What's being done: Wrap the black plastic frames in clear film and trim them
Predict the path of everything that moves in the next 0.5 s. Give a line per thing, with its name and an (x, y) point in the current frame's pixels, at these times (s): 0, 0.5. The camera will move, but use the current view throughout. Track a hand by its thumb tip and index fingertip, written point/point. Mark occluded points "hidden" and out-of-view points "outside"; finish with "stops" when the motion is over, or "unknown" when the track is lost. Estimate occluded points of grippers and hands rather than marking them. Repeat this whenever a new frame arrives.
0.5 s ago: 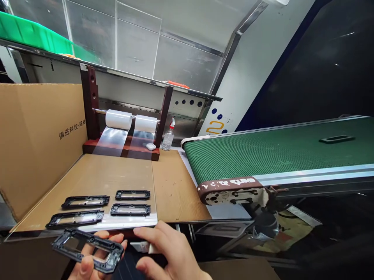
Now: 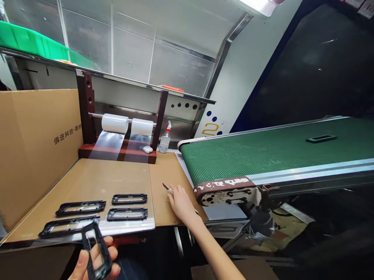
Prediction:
silver utility knife: (171, 192) (179, 196)
right hand: (170, 194)/(166, 186) (153, 221)/(149, 210)

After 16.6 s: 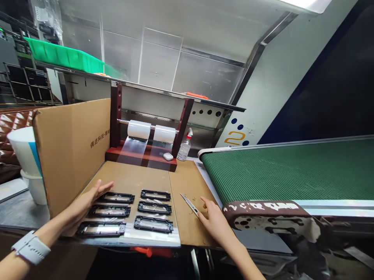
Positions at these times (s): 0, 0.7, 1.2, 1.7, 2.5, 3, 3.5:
silver utility knife: (192, 207) (195, 208) (162, 248) (183, 229) (151, 220) (172, 227) (172, 208)
left hand: (100, 183)/(114, 183) (117, 211)/(122, 195) unknown
right hand: (201, 211)/(200, 199) (201, 214)/(197, 205) (169, 260)/(160, 245) (186, 238)/(178, 227) (160, 224)/(152, 220) (183, 228)/(174, 223) (188, 216)/(178, 209)

